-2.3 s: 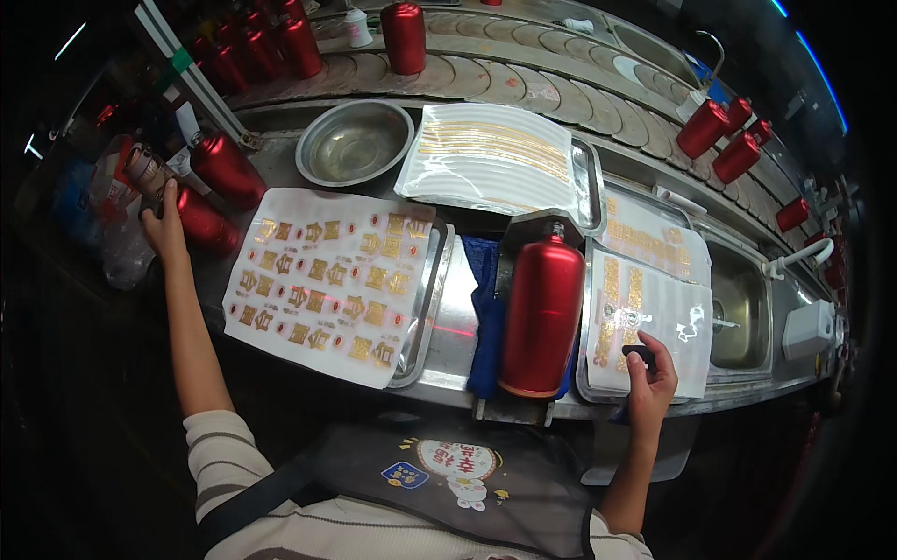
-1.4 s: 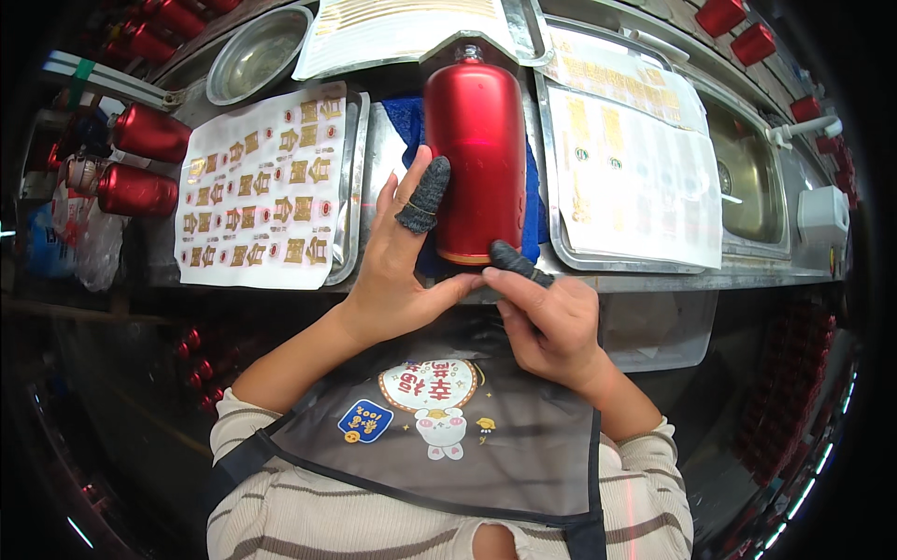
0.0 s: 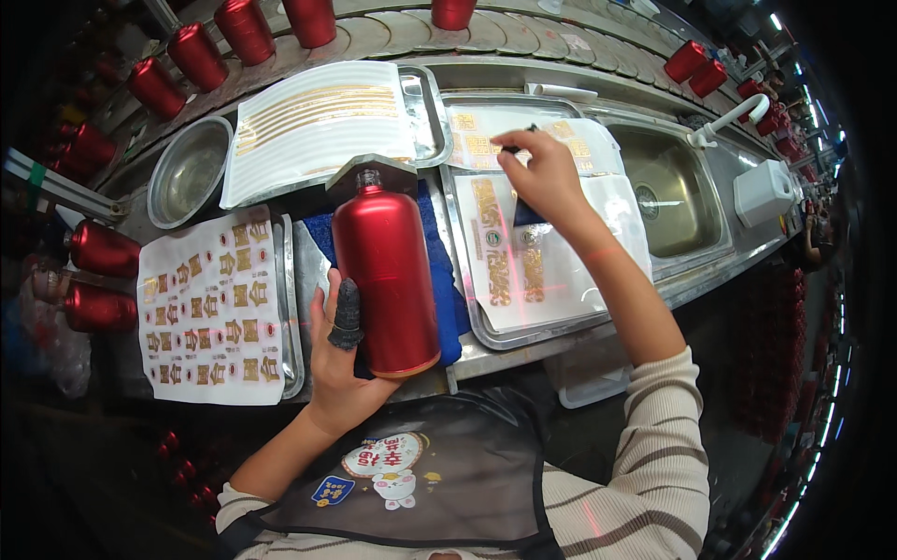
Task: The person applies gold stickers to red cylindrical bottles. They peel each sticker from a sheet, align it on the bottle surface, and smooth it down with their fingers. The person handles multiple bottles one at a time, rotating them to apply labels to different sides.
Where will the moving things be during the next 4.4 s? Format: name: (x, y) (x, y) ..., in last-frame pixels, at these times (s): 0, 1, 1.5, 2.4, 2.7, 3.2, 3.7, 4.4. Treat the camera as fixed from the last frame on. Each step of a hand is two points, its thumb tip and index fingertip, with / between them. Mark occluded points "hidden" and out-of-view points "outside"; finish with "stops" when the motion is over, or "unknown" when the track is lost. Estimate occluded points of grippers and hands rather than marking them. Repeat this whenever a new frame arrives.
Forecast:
red cylindrical bottle: (384, 280) (421, 266) (410, 272) (414, 272) (420, 270) stops
blue scraper card: (527, 213) (566, 158) (504, 294) (459, 359) (462, 356) (462, 361) (485, 341) (458, 354)
square gold text sticker: hidden (501, 117) (385, 303) (395, 266) stops
left hand: (420, 362)/(356, 278) (413, 355)/(370, 279) (415, 357)/(372, 281) (384, 297)/(361, 253) (387, 298)/(363, 253) (386, 297)/(362, 247) (349, 280)/(359, 245) (386, 292)/(369, 255)
right hand: (503, 156)/(497, 140) (526, 105)/(526, 94) (394, 257)/(379, 253) (409, 297)/(445, 253) (415, 288)/(449, 249) (414, 289)/(448, 248) (452, 273)/(453, 245) (408, 281)/(446, 245)

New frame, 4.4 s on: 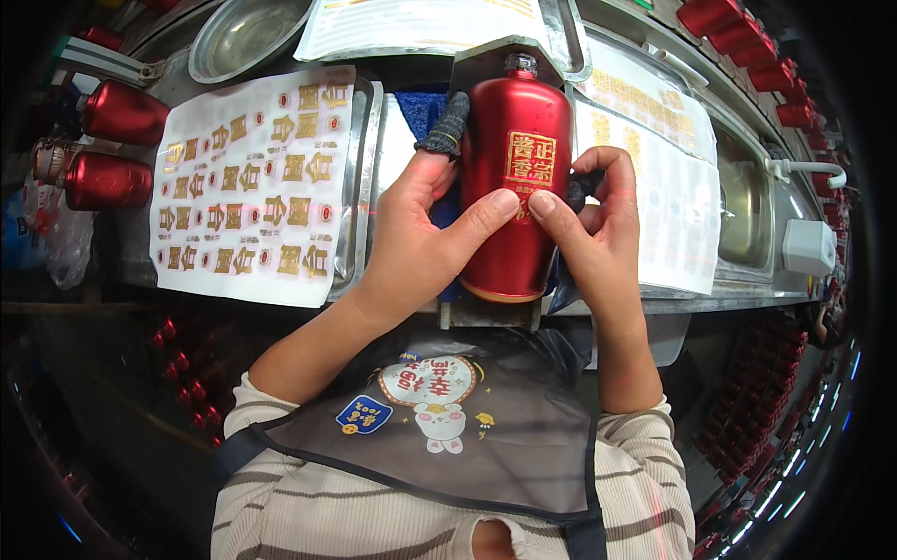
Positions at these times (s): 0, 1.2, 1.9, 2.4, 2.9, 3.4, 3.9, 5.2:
red cylindrical bottle: (514, 185) (513, 184) (517, 183) (516, 181) (513, 184) (517, 178) (508, 157) (560, 194)
blue scraper card: (563, 287) (566, 281) (623, 187) (529, 302) (551, 238) (621, 156) (572, 255) (608, 274)
large gold two-character sticker: (178, 154) (178, 154) (178, 154) (178, 154) (178, 154) (178, 154) (178, 154) (187, 136)
left hand: (512, 196)/(490, 149) (516, 186)/(489, 122) (524, 224)/(493, 173) (469, 194)/(483, 170) (457, 181)/(470, 196) (519, 315)/(497, 174) (520, 305)/(564, 230) (210, 116)/(199, 112)
right hand: (535, 191)/(575, 167) (543, 179)/(572, 165) (645, 159)/(637, 148) (544, 323)/(531, 321) (564, 251)/(561, 245) (622, 147)/(636, 120) (561, 231)/(564, 186) (607, 229)/(608, 194)

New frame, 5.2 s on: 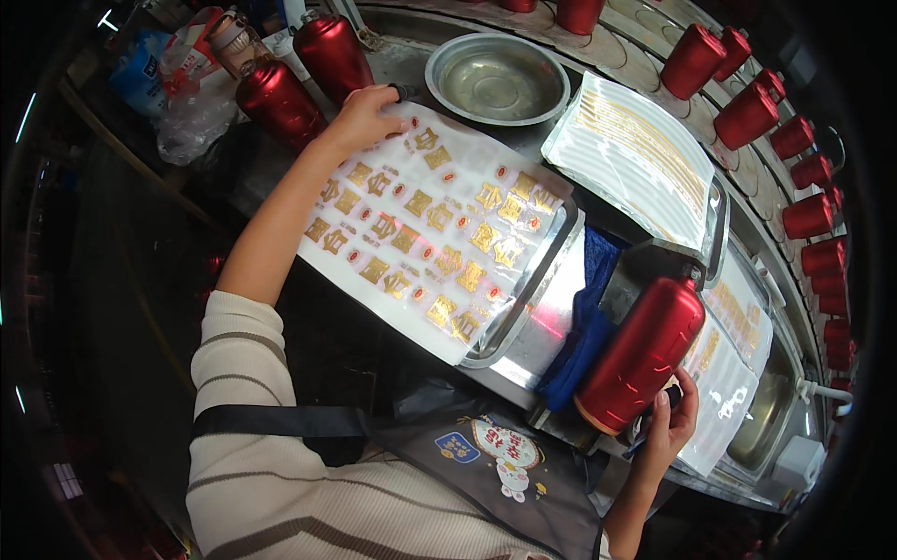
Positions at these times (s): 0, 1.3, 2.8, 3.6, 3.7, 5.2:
red cylindrical bottle: (643, 353) (623, 338) (621, 338) (637, 342) (637, 341) (628, 341)
blue scraper card: (645, 424) (628, 430) (618, 414) (639, 412) (638, 413) (648, 377)
large gold two-character sticker: (385, 126) (660, 361) (646, 343) (652, 341) (652, 342) (643, 345)
left hand: (406, 119)/(397, 108) (677, 317)/(680, 301) (667, 296)/(681, 278) (633, 373)/(634, 306) (634, 372)/(635, 305) (663, 291)/(650, 274)
right hand: (661, 393)/(674, 368) (601, 414)/(653, 358) (633, 364)/(659, 324) (636, 364)/(670, 315) (638, 364)/(673, 315) (665, 305)/(675, 290)

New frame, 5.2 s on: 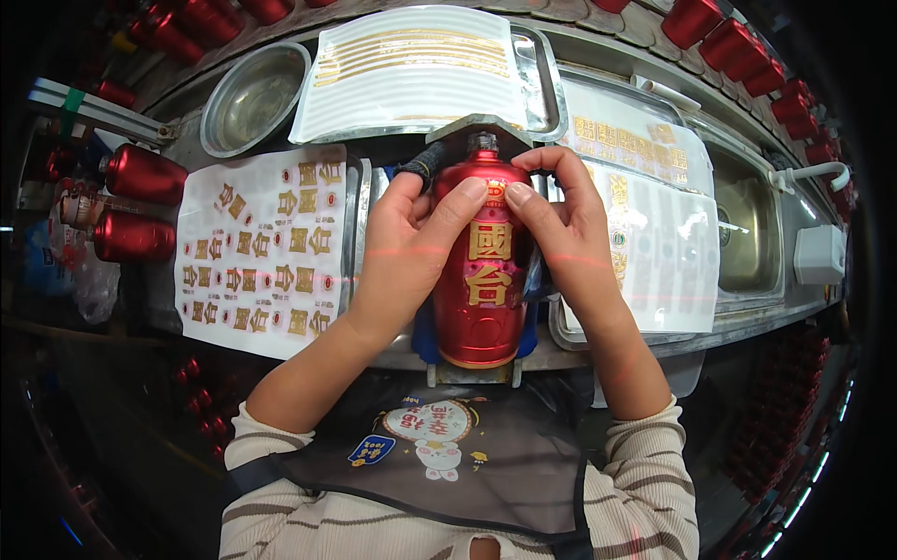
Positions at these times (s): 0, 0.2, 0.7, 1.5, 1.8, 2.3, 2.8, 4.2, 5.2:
blue scraper card: (537, 280) (533, 278) (536, 271) (541, 331) (534, 340) (533, 341) (534, 338) (536, 294) (539, 215)
left hand: (477, 183)/(468, 172) (480, 179)/(472, 171) (488, 169)/(470, 167) (485, 269)/(455, 226) (480, 277)/(451, 238) (480, 277)/(455, 220) (490, 288)/(459, 228) (487, 201)/(455, 184) (492, 284)/(451, 234)
right hand: (501, 194)/(516, 168) (496, 194)/(516, 169) (508, 180)/(518, 163) (521, 254)/(540, 195) (514, 268)/(540, 198) (508, 276)/(538, 200) (512, 269)/(541, 196) (514, 212)/(535, 181) (531, 197)/(546, 165)

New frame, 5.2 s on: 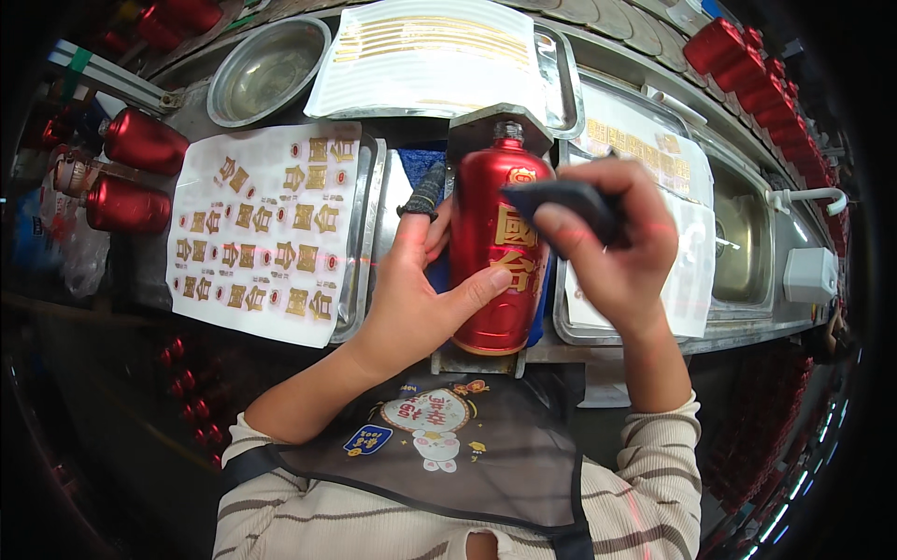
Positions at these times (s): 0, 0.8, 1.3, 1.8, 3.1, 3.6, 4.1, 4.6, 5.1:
blue scraper card: (558, 207) (487, 299) (571, 270) (573, 266) (518, 336) (585, 278) (487, 352) (570, 275) (615, 322)
large gold two-character sticker: (516, 238) (513, 234) (500, 237) (505, 236) (497, 238) (506, 232) (519, 233) (494, 234) (496, 231)
left hand: (504, 273)/(463, 222) (452, 250)/(454, 222) (485, 258)/(455, 204) (482, 305)/(484, 243) (490, 190)/(456, 184) (489, 291)/(480, 260) (422, 272)/(415, 212) (476, 240)/(458, 188) (457, 232)/(446, 209)
right hand: (551, 190)/(568, 159) (494, 347)/(494, 341) (560, 271)/(582, 265) (572, 255)/(587, 243) (499, 278)/(537, 245) (604, 219)/(586, 215) (499, 378)/(493, 368) (556, 279)/(568, 258) (612, 278)/(639, 267)

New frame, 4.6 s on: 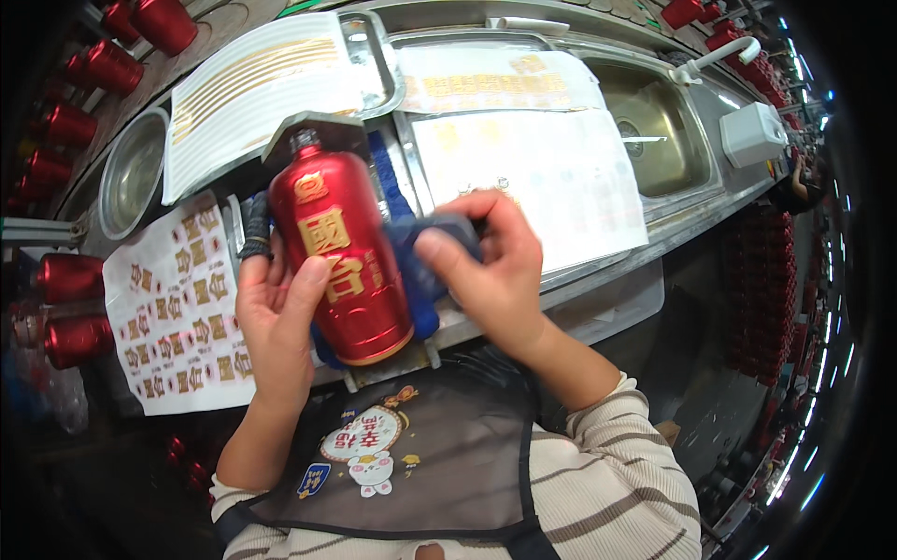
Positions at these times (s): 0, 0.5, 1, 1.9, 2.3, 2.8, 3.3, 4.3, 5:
blue scraper card: (432, 249) (542, 269) (642, 203) (553, 366) (479, 337) (478, 333) (453, 345) stops
gold band sticker with green emblem: (499, 179) (500, 183) (632, 146) (436, 353) (380, 302) (380, 301) (383, 300) stops
left hand: (317, 257)/(295, 213) (302, 257)/(296, 236) (253, 274)/(267, 257) (368, 389)/(349, 343) (304, 323)/(282, 290) (306, 314)/(285, 281) (339, 319)/(292, 241) (337, 306)/(311, 241) (341, 311)/(316, 244)
right hand: (415, 260)/(425, 232) (518, 226)/(546, 202) (610, 164)/(623, 167) (503, 325)/(525, 314) (436, 271)/(450, 272) (433, 271)/(445, 274) (403, 302)/(420, 233) (401, 293)/(411, 223) (398, 288)/(409, 225)

